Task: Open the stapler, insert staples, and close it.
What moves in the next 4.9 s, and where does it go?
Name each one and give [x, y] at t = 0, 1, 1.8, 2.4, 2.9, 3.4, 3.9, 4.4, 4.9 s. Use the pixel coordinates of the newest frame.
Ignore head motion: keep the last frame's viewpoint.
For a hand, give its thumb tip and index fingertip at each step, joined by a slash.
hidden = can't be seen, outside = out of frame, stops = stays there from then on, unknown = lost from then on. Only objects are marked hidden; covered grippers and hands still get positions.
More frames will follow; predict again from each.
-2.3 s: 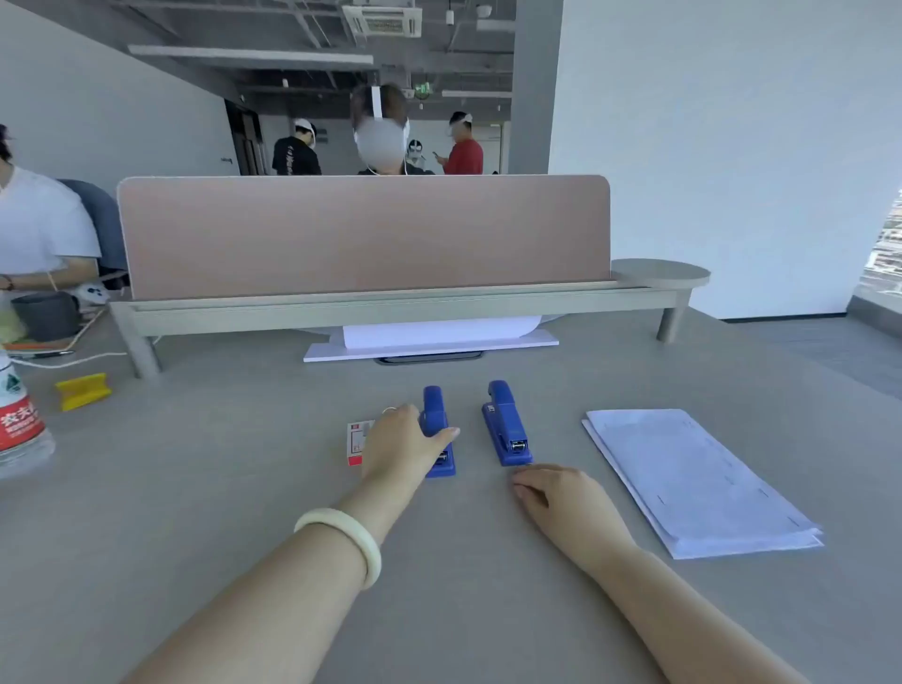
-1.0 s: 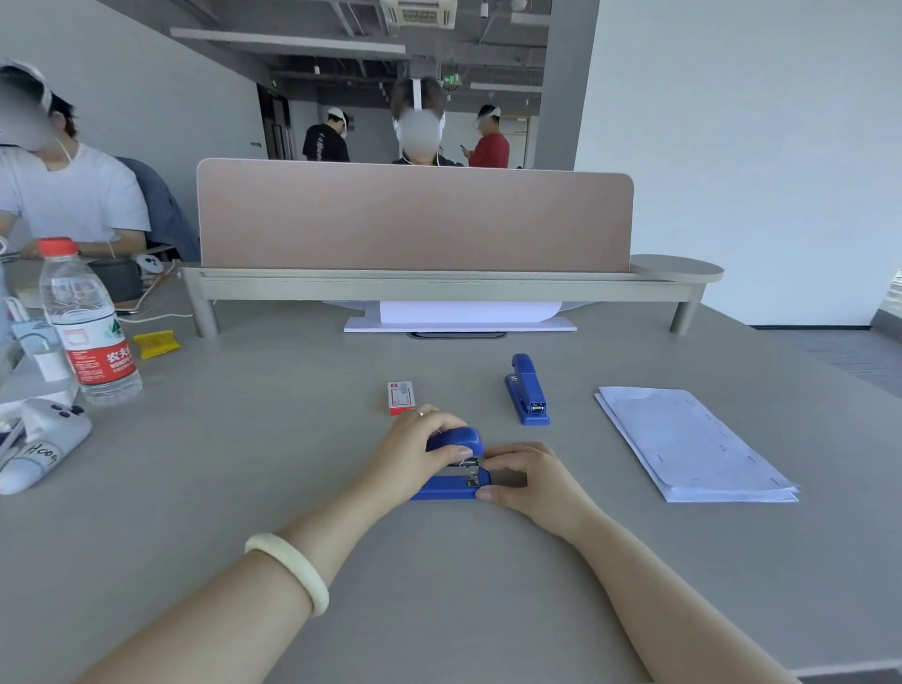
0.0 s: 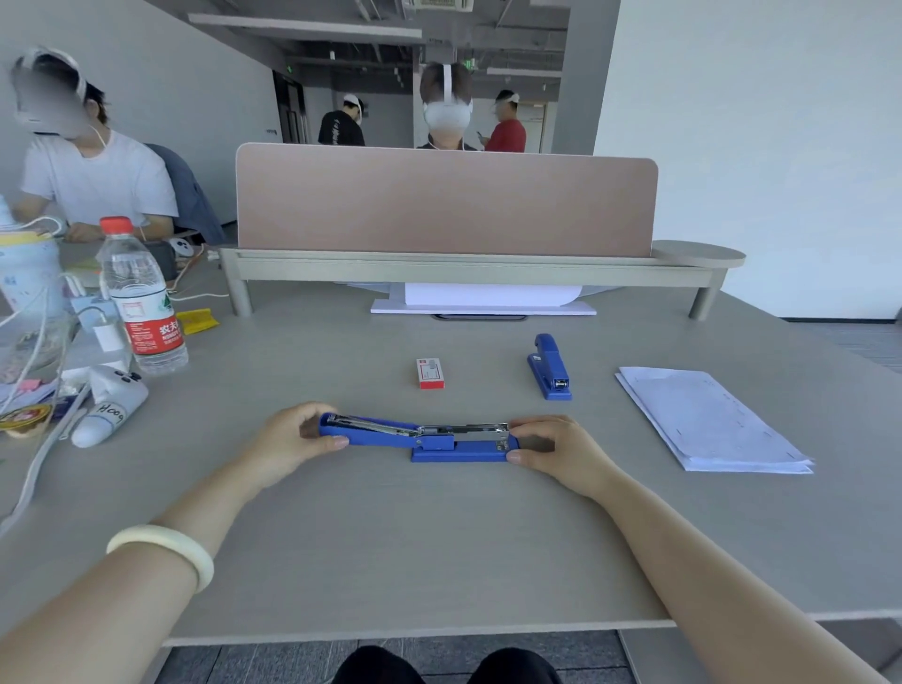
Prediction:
red and white staple box: [430, 372] [433, 368] [460, 381] [467, 385] [468, 390] [472, 393] [470, 392] [447, 388] [458, 384]
strip of metal staples: hidden hidden hidden hidden hidden hidden [502, 390] [516, 378] [495, 388]
left hand: [347, 449]/[346, 429] [437, 377]/[417, 373] [454, 392]/[456, 373] [454, 400]/[463, 374] [455, 401]/[465, 374] [460, 401]/[469, 372] [456, 404]/[463, 386] [438, 399]/[436, 390] [485, 389]/[487, 371]
right hand: [507, 456]/[505, 444] [518, 392]/[506, 396] [489, 382]/[479, 374] [500, 376]/[491, 364] [526, 394]/[504, 393] [500, 395]/[501, 395] [503, 386]/[503, 391] [519, 376]/[515, 379] [499, 385]/[486, 382]

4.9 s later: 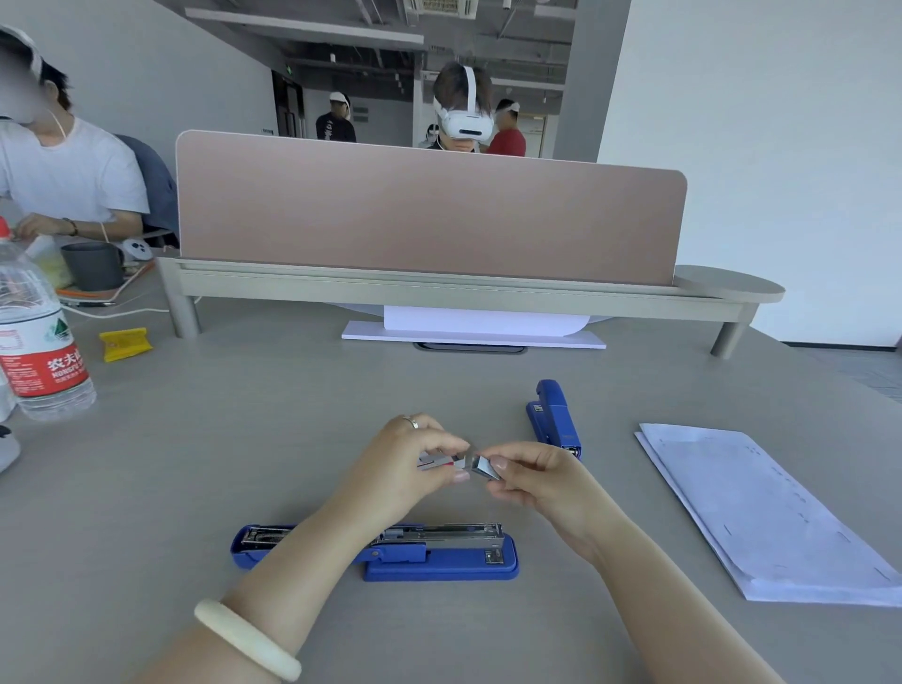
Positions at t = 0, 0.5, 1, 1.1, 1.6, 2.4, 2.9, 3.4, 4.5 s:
blue stapler: [404, 554] [404, 554] [404, 554] [404, 554] [404, 554] [404, 554] [423, 559] [423, 563] [429, 554]
strip of metal staples: [485, 467] [483, 472] [499, 466] [498, 466] [484, 470] [464, 509] [479, 531] stops
strip of metal staples: hidden [472, 464] [408, 455] [406, 452] hidden hidden hidden hidden hidden
left hand: [471, 468]/[474, 440] [473, 469]/[472, 461] [406, 446]/[406, 440] [409, 446]/[406, 430] [488, 470]/[479, 455] [462, 506]/[460, 500] [469, 525]/[466, 520] [469, 534]/[463, 526] [477, 546]/[473, 521]
right hand: [490, 462]/[473, 458] [487, 464]/[479, 453] [503, 454]/[501, 443] [505, 455]/[501, 440] [495, 456]/[498, 433] [519, 541]/[505, 523] [488, 574]/[486, 542] stops

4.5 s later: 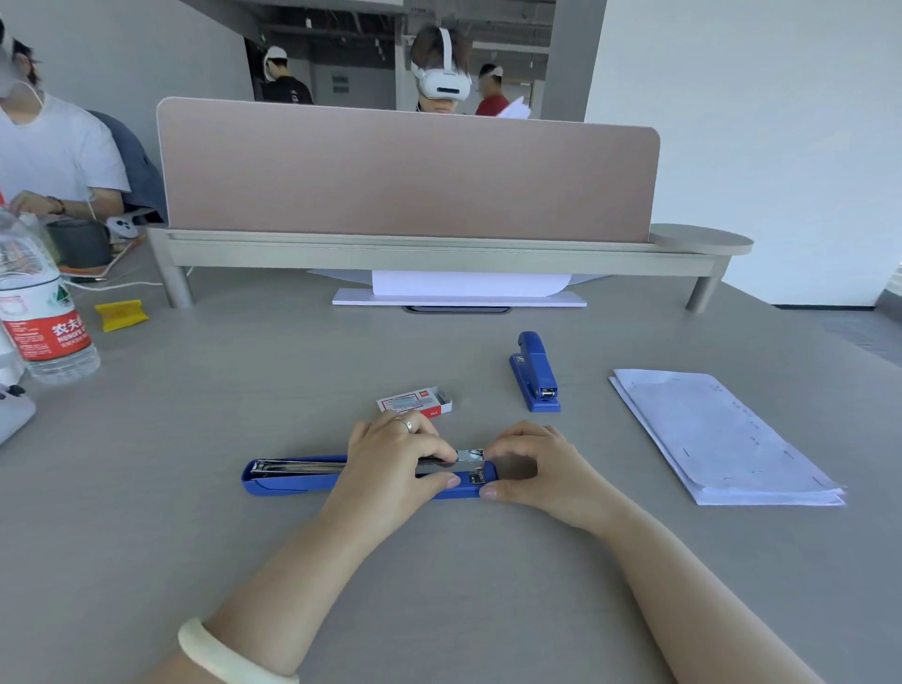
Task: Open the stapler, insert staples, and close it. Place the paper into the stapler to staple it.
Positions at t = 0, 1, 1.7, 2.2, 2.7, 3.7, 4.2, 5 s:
blue stapler: [420, 478] [397, 476] [406, 466] [446, 459] [456, 467] [455, 466] [449, 470] [440, 478]
strip of metal staples: [465, 460] [441, 458] [441, 458] hidden hidden hidden hidden hidden
white paper sheets with staples: [717, 434] [717, 434] [717, 434] [717, 434] [717, 434] [726, 434] [631, 377] [547, 503]
left hand: [462, 468]/[458, 449] [301, 484]/[299, 465] [406, 415]/[414, 379] [451, 436]/[466, 397] [459, 450]/[474, 411] [454, 458]/[462, 416] [453, 469]/[463, 429] [449, 480]/[460, 440]
right hand: [473, 492]/[473, 467] [486, 473]/[476, 465] [484, 470]/[478, 467] [486, 484]/[489, 429] [482, 493]/[488, 467] [698, 418]/[697, 437] [702, 396]/[691, 404] [590, 477]/[596, 486]

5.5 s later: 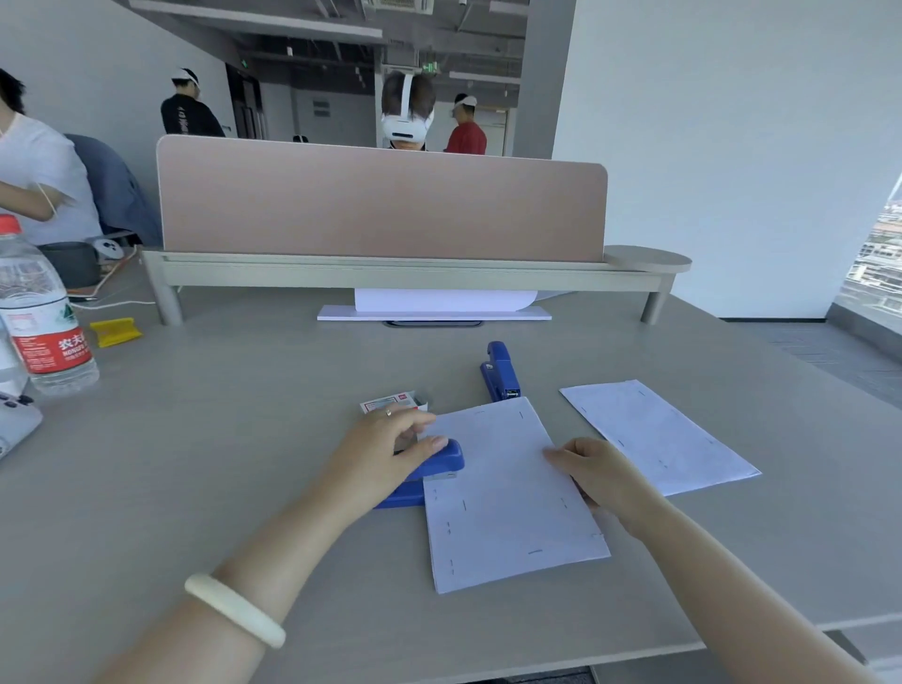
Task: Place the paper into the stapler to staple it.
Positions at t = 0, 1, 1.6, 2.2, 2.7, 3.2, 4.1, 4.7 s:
blue stapler: [416, 471] [411, 497] [409, 472] [411, 465] [385, 458] [353, 462] stops
white paper sheets with staples: [507, 491] [502, 512] [504, 499] [486, 488] [489, 457] [560, 433] [523, 432] [546, 438]
left hand: [444, 438]/[440, 420] [474, 430]/[467, 398] [440, 409]/[441, 404] [413, 469]/[419, 454] [378, 463]/[379, 412] [491, 431]/[487, 445] [503, 332]/[492, 344] [517, 347]/[514, 360]
right hand: [547, 450]/[564, 470] [520, 457]/[514, 426] [528, 449]/[520, 425] [493, 570]/[476, 484] [547, 499]/[494, 489] [590, 428]/[584, 454] [604, 348]/[573, 356] [634, 361]/[605, 371]

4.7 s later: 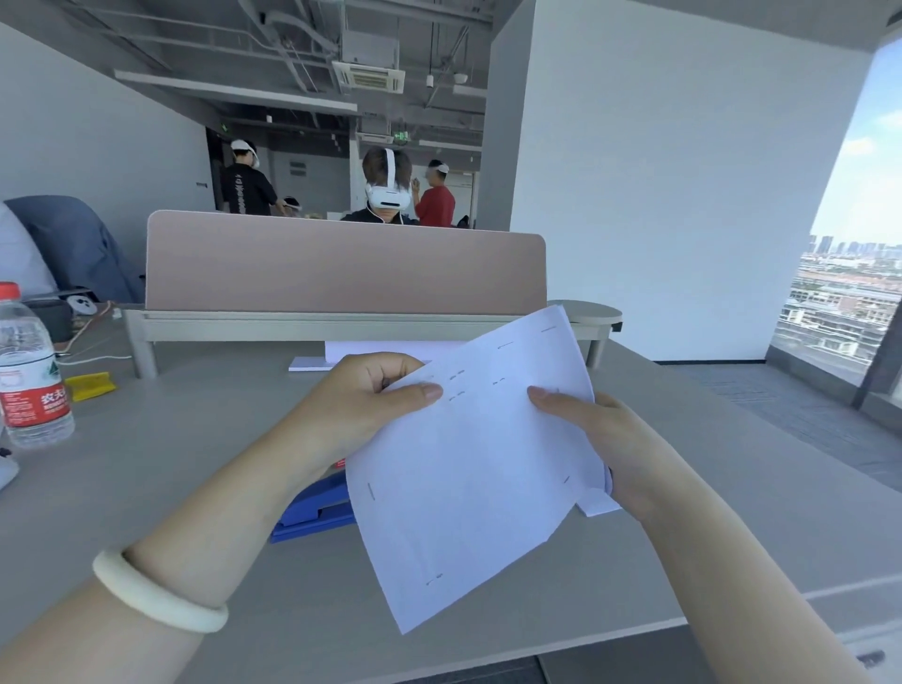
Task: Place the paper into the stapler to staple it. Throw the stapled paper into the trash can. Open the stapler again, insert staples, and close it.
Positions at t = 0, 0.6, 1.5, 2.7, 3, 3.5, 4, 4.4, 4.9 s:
blue stapler: [316, 506] [316, 506] [316, 506] [316, 506] [316, 506] [344, 502] [262, 448] [294, 430] [292, 437]
white paper sheets with staples: [472, 460] [806, 527] outside hidden hidden hidden hidden hidden hidden
left hand: [444, 389]/[443, 398] [747, 472]/[750, 490] outside [839, 598]/[849, 592] [580, 520]/[600, 509] [322, 504]/[324, 460] [251, 451]/[241, 443] [291, 436]/[276, 430] [457, 410]/[430, 399]
right hand: [530, 397]/[513, 406] [887, 587]/[851, 549] outside outside [621, 490]/[606, 491] [441, 474]/[430, 478] [448, 447]/[435, 444] [459, 442]/[446, 438] [505, 436]/[493, 430]

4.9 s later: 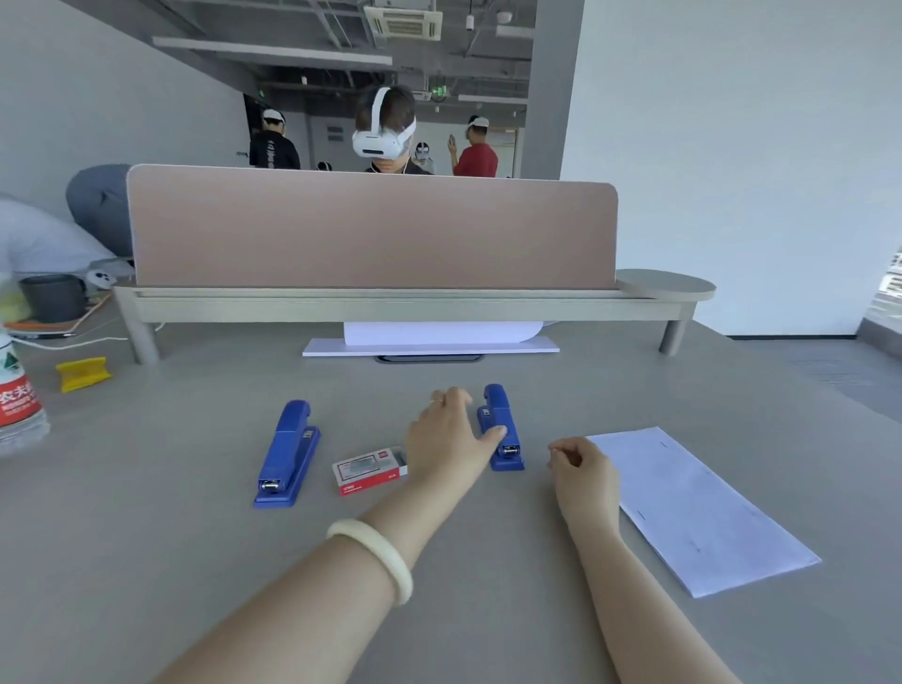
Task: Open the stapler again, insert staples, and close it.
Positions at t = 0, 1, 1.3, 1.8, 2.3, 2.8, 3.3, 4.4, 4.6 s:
blue stapler: [500, 427] [467, 490] [418, 542] [438, 545] [410, 540] [368, 552] [372, 558] [373, 566] [373, 566]
left hand: [499, 423]/[464, 405] [437, 494]/[422, 495] [374, 548]/[375, 538] [467, 540]/[454, 519] [421, 494]/[421, 484] [272, 504]/[286, 477] [246, 589]/[246, 564] [369, 453]/[373, 459] [371, 447]/[386, 452]
right hand: [564, 457]/[547, 448] [544, 474]/[530, 465] [504, 559]/[476, 564] [468, 581]/[467, 558] [467, 577]/[470, 558] [463, 588]/[458, 564] [471, 578]/[465, 556] [492, 491]/[476, 491] [492, 491]/[476, 491]

